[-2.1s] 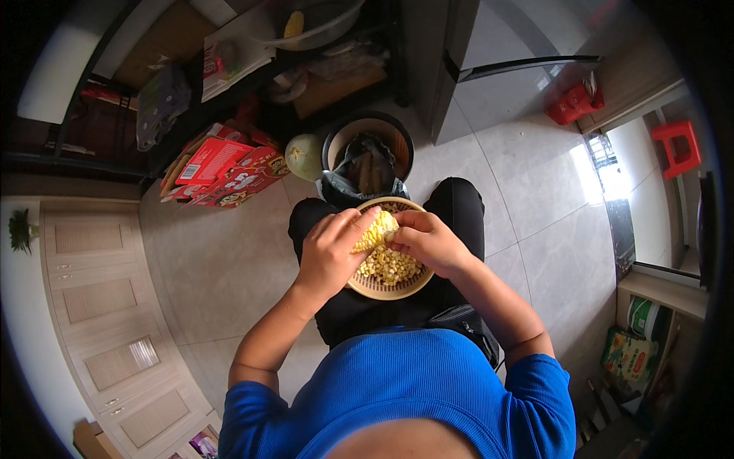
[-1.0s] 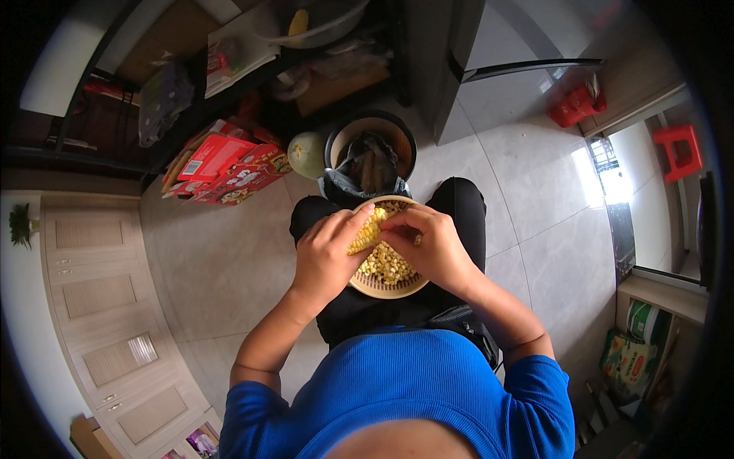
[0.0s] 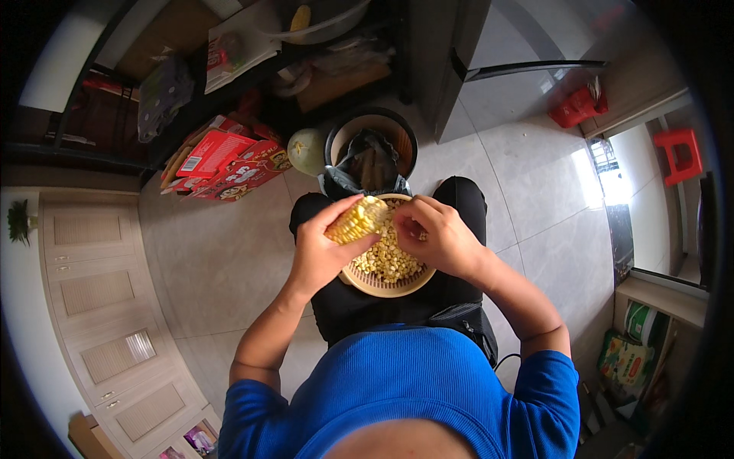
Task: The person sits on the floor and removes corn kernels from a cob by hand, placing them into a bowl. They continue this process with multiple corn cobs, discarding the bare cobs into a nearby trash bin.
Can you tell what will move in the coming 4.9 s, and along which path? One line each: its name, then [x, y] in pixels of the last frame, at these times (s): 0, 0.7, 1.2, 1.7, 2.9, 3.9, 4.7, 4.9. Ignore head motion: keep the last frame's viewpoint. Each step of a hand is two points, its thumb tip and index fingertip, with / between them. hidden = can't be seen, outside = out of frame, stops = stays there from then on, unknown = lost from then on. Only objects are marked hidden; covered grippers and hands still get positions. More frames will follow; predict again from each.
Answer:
yellow corn cob: [357, 220] [329, 224] [325, 223] [325, 217] [335, 227] [364, 214] [379, 236] [382, 235]
left hand: [376, 236]/[362, 198] [345, 234]/[330, 207] [341, 233]/[328, 206] [344, 227]/[326, 197] [352, 239]/[338, 211] [378, 229]/[369, 186] [392, 251]/[388, 215] [393, 249]/[386, 211]
right hand: [402, 230]/[402, 220] [371, 157]/[367, 159] [369, 152]/[354, 151] [368, 167]/[365, 165] [372, 156]/[374, 152] [390, 215]/[383, 201] [409, 245]/[407, 232] [408, 240]/[408, 230]

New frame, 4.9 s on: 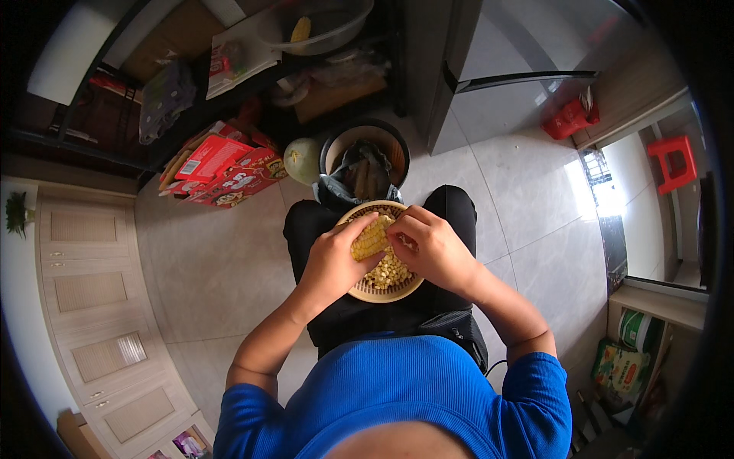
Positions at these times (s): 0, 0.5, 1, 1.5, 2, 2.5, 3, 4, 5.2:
yellow corn cob: [372, 238] [363, 226] [362, 249] [363, 251] [364, 252] [364, 247] [358, 248] [329, 226] [345, 235]
left hand: [382, 252]/[376, 215] [377, 245]/[371, 209] [378, 262]/[365, 231] [376, 262]/[369, 229] [368, 264]/[367, 229] [368, 258]/[363, 225] [365, 258]/[357, 228] [340, 237]/[330, 212] [361, 248]/[351, 223]
right hand: [397, 243]/[397, 233] [416, 228]/[413, 216] [380, 244]/[379, 227] [378, 240]/[379, 228] [376, 235]/[373, 230] [389, 227]/[376, 228] [375, 245]/[376, 236] [358, 162]/[356, 156] [368, 238]/[368, 229]

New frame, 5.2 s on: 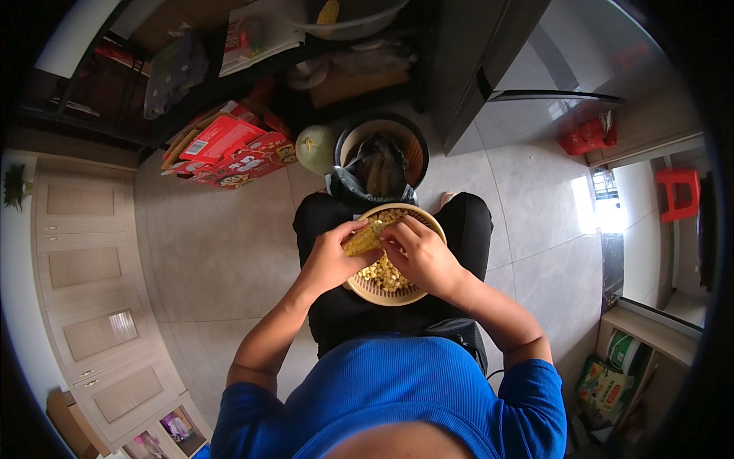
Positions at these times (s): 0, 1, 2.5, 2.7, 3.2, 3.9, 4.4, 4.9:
yellow corn cob: [364, 239] [359, 233] [353, 222] stops
left hand: [378, 253]/[369, 225] [354, 239]/[350, 219] [353, 204]/[353, 191] [361, 206]/[357, 192] [362, 208]/[353, 194] [359, 205]/[353, 199] [356, 200]/[347, 199] [356, 196]/[347, 197]
right hand: [388, 245]/[389, 236] [389, 258]/[392, 230] [370, 251]/[370, 233] [372, 249]/[372, 233] [368, 249]/[369, 234] [381, 243]/[383, 237] [370, 252]/[375, 241] [373, 249]/[373, 236]

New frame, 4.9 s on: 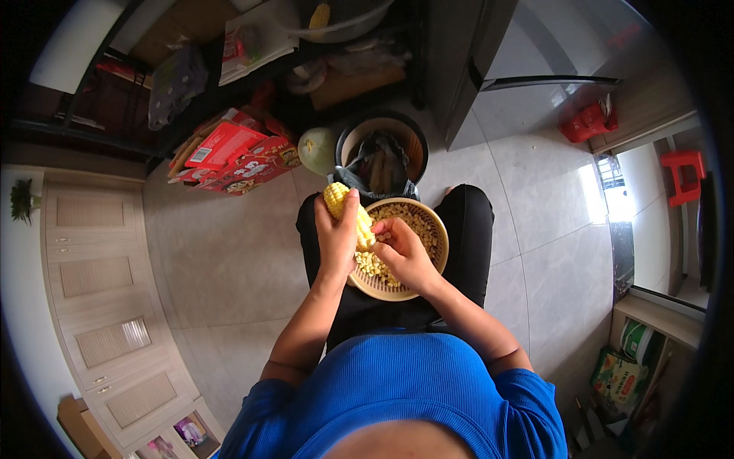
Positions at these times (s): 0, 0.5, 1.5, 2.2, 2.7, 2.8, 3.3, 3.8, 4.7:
left hand: [352, 192]/[346, 194] [354, 190]/[344, 191] [354, 189]/[347, 188] [353, 187]/[348, 186] [363, 190]/[352, 188] [354, 188]/[346, 188] [358, 191]/[347, 189] [355, 190]/[345, 185] [346, 190]/[358, 171]
right hand: [372, 244]/[373, 231] [380, 241]/[380, 231] [373, 240]/[377, 229] [375, 240]/[379, 229] [384, 240]/[390, 232] [396, 238]/[400, 232] [376, 245]/[381, 231] [378, 236]/[379, 228] [375, 229]/[372, 220]

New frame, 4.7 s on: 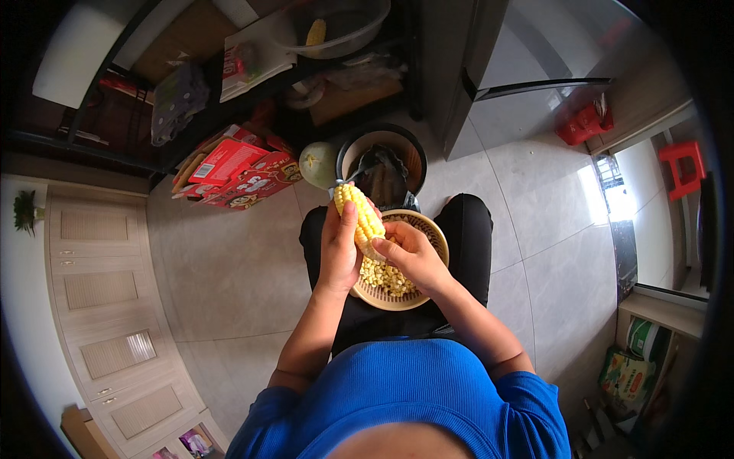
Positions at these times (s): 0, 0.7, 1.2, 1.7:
left hand: [346, 203]/[356, 185] [351, 201]/[361, 196] [355, 200]/[362, 197] [360, 201]/[359, 190]

